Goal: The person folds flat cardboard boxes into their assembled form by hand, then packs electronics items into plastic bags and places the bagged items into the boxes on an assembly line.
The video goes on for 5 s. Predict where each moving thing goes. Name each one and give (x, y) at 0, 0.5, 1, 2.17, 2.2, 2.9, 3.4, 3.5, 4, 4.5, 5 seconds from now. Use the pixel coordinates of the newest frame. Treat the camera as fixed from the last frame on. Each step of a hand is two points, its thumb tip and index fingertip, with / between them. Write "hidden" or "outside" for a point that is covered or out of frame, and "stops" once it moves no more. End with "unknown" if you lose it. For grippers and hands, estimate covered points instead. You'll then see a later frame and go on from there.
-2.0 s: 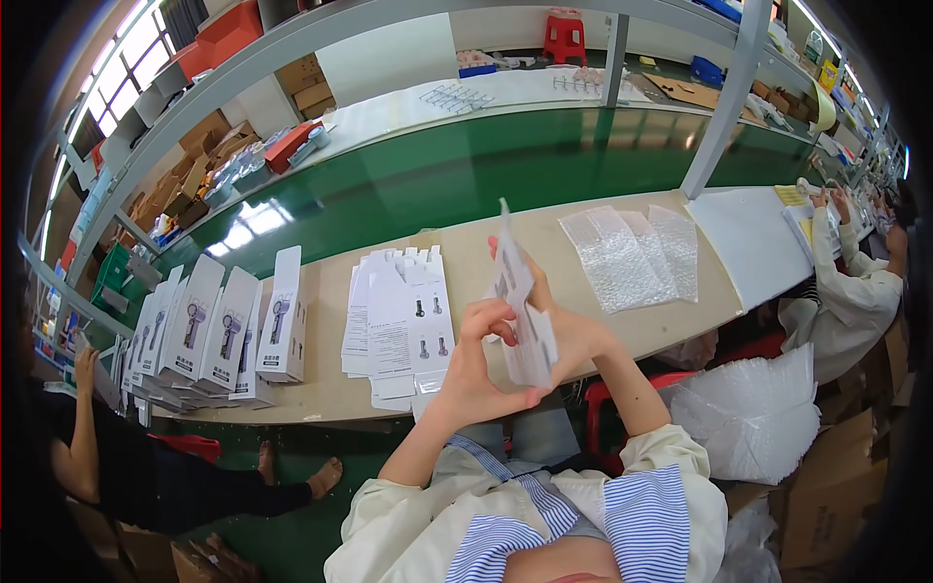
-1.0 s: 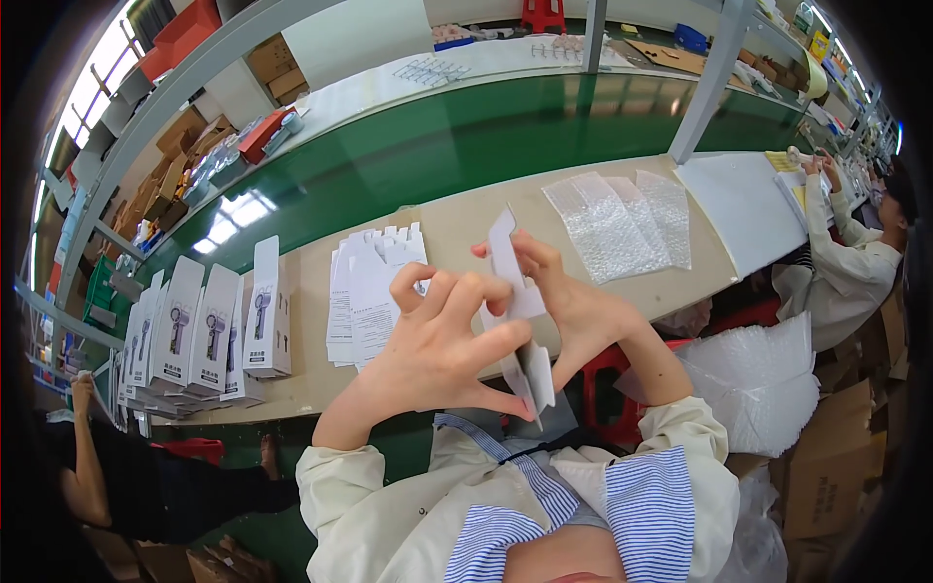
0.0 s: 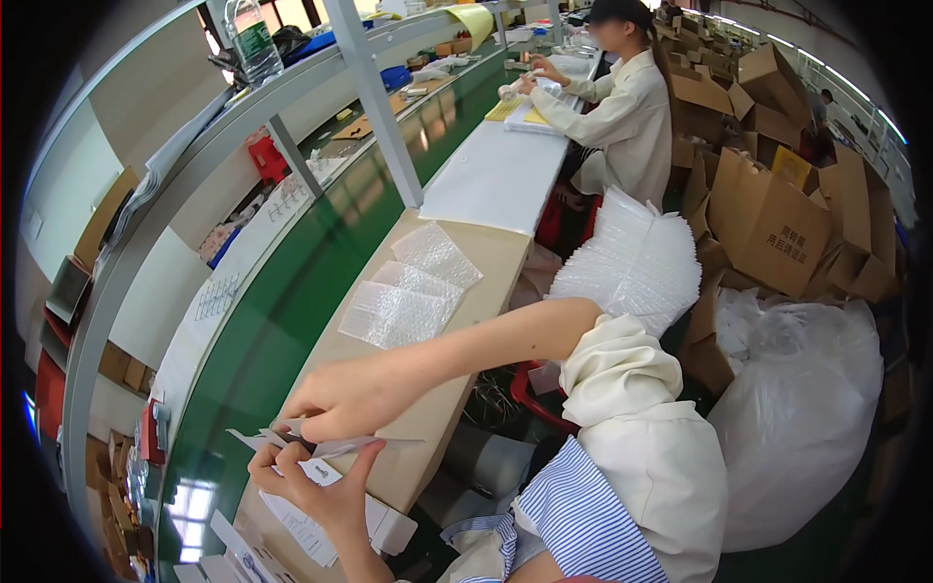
white printed cardboard box: (321, 455) (351, 392) (331, 407) (326, 440) (329, 435) (323, 438) (345, 440) (343, 442) (343, 446) (349, 455) (356, 470)
left hand: (370, 445)/(300, 447) (394, 400)/(344, 404) (389, 415)/(288, 432) (380, 434)/(286, 481) (382, 435)/(285, 482) (367, 457)/(293, 460) (383, 453)/(304, 462) (381, 455)/(293, 459) (370, 451)/(314, 436) (367, 459)/(323, 454) (374, 476)/(338, 478)
right hand: (312, 435)/(314, 443) (346, 386)/(337, 380) (320, 384)/(319, 381) (351, 474)/(294, 408) (354, 473)/(297, 410) (357, 460)/(321, 450) (354, 448)/(347, 429) (355, 449)/(349, 428) (344, 453)/(353, 422) (357, 464)/(353, 427) (364, 470)/(327, 462)

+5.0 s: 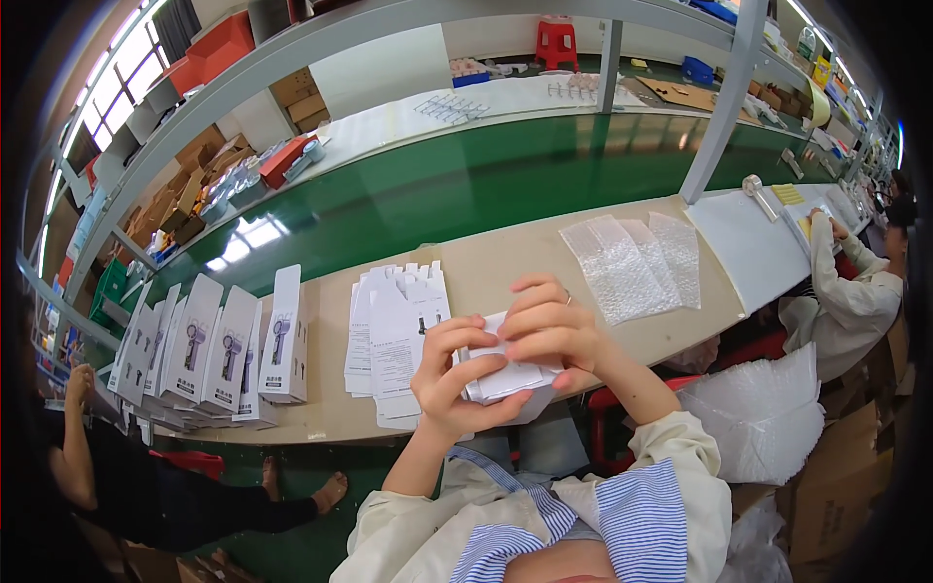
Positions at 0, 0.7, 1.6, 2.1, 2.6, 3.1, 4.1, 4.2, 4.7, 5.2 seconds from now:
white printed cardboard box: (506, 364) (507, 385) (554, 493) (313, 344) stops
white printed cardboard box: (405, 338) (405, 338) (405, 338) (405, 338) (460, 363) (512, 352) (552, 333) (554, 330) (568, 336) (557, 319)
left hand: (522, 387)/(495, 362) (560, 419)/(503, 380) (558, 519)/(522, 507) (311, 366)/(251, 374) (445, 397)/(400, 372) (465, 340)/(437, 323) (574, 394)/(555, 336) (579, 400)/(554, 331) (611, 416)/(579, 335) (608, 381)/(579, 334)
right hand: (546, 386)/(513, 345) (575, 425)/(525, 383) (601, 547)/(573, 505) (443, 407)/(426, 351) (516, 438)/(505, 406) (529, 354)/(546, 328) (518, 283)/(496, 284) (522, 281)/(500, 281) (539, 286)/(524, 268) (617, 350)/(583, 279)

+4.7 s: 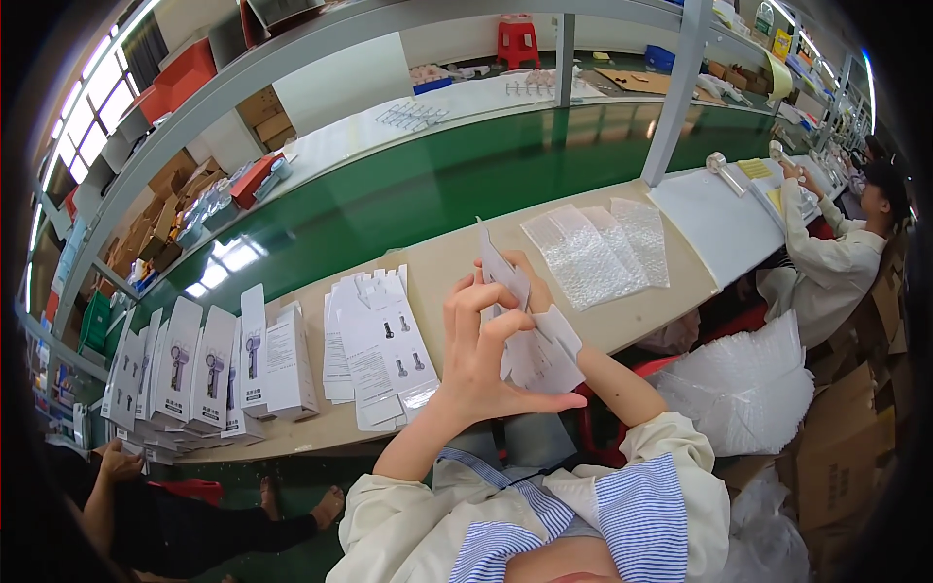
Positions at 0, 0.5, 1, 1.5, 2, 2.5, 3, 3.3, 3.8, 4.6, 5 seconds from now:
white printed cardboard box: (528, 324) (513, 308) (510, 285) (526, 322) (513, 313) (513, 327) (508, 336) (499, 331) (515, 380) (505, 426) (472, 435)
left hand: (577, 398)/(531, 319) (572, 365)/(534, 319) (583, 336)/(550, 293) (560, 374)/(548, 362) (535, 362)/(468, 287) (548, 368)/(460, 303) (542, 357)/(507, 307) (530, 355)/(497, 321) (553, 407)/(500, 366) (549, 467)/(484, 424) (524, 464)/(445, 437)
right hand: (496, 279)/(481, 262) (568, 330)/(531, 265) (569, 290)/(563, 290) (561, 308)/(550, 300) (583, 270)/(546, 228) (531, 332)/(527, 270) (527, 324)/(505, 301) (543, 322)/(515, 278) (563, 453)/(512, 388) (584, 490)/(537, 435) (547, 489)/(493, 439)

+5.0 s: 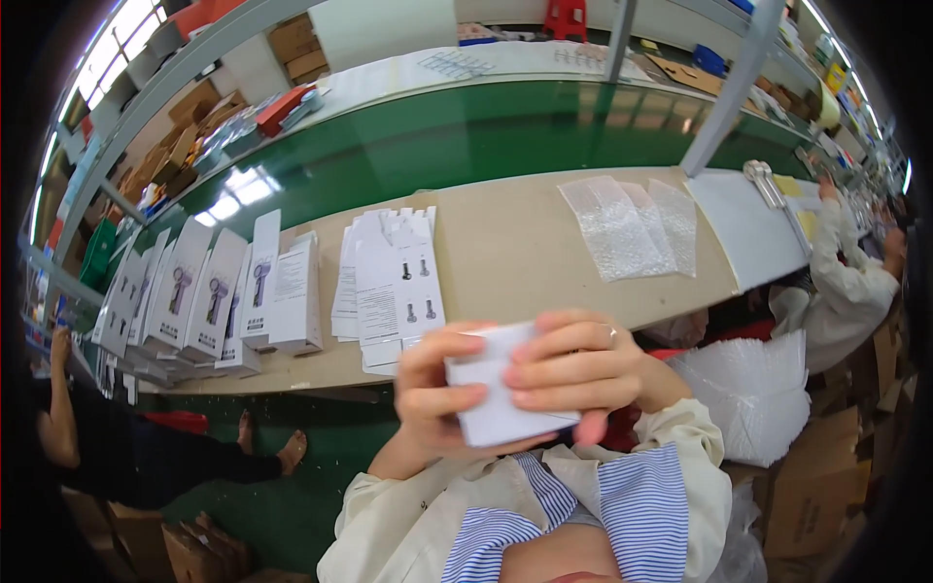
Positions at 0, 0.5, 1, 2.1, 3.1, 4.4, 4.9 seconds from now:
white printed cardboard box: (507, 385) (245, 277) (249, 291) stops
white printed cardboard box: (398, 289) (398, 289) (463, 312) (517, 286) (565, 284) (553, 307) (547, 276)
left hand: (542, 426)/(473, 385) (279, 298)/(216, 315) (492, 374)/(469, 327) (567, 400)/(516, 314) (605, 324)/(595, 309) (575, 377)/(583, 282) (562, 335)/(551, 247)
right hand: (574, 455)/(524, 393) (429, 364)/(412, 314) (507, 345)/(512, 315) (520, 275)/(500, 246) (635, 301)/(609, 262) (588, 332)/(576, 316) (573, 283)/(565, 261)

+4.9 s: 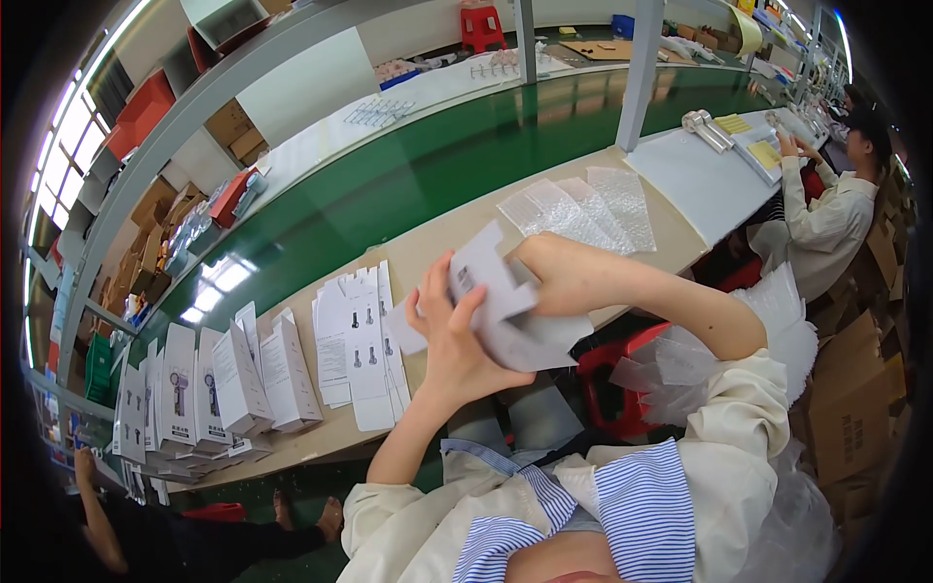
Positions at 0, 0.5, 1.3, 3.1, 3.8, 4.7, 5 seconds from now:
white printed cardboard box: (493, 303) (471, 296) (485, 315) (487, 349) (496, 352) (312, 359) (331, 351)
white printed cardboard box: (351, 340) (351, 340) (351, 340) (351, 340) (351, 340) (351, 340) (410, 334)
left hand: (527, 353)/(482, 278) (522, 334)/(414, 299) (512, 350)/(411, 286) (523, 368)/(466, 324) (531, 376)/(458, 335) (339, 389)/(296, 405) (418, 372)/(369, 358)
right hand: (518, 303)/(510, 283) (490, 367)/(500, 228) (487, 339)/(484, 265) (523, 400)/(480, 349) (549, 406)/(512, 348) (392, 383)/(364, 346) (459, 383)/(432, 352)

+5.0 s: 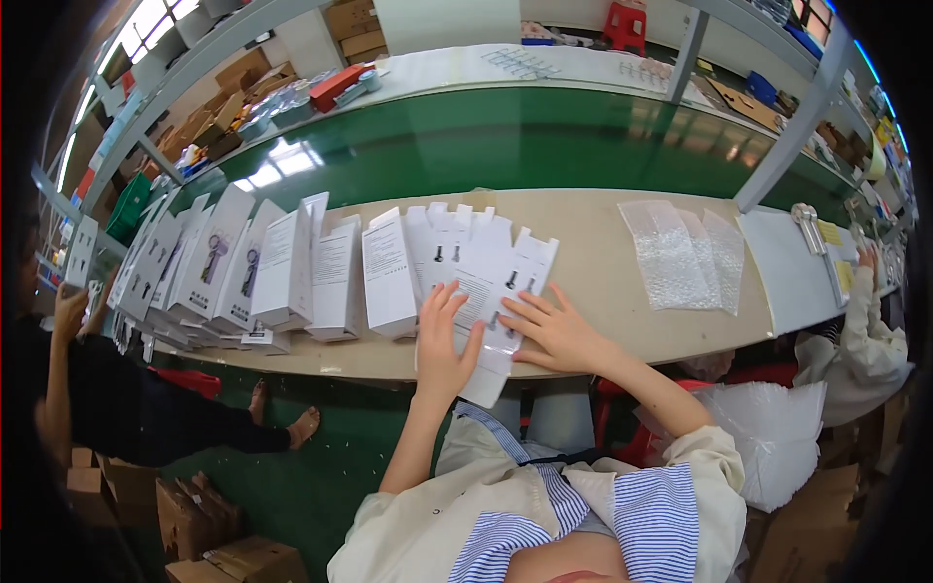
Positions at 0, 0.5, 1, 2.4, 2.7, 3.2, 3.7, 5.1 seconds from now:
white printed cardboard box: (496, 291) (568, 306) (637, 314) (603, 289) (613, 289) (588, 253) (615, 303) (593, 293)
left hand: (487, 332)/(445, 299) (558, 296)/(539, 291) (584, 370)/(573, 364) (626, 352)/(627, 321) (623, 345)/(607, 256) (601, 313)/(534, 213) (604, 345)/(544, 237) (587, 322)/(571, 287)
right hand: (516, 358)/(504, 317) (577, 359)/(600, 310) (623, 349)/(699, 235) (633, 315)/(613, 298) (637, 305)/(627, 300) (671, 314)/(697, 189) (619, 327)/(629, 246) (589, 294)/(595, 231)

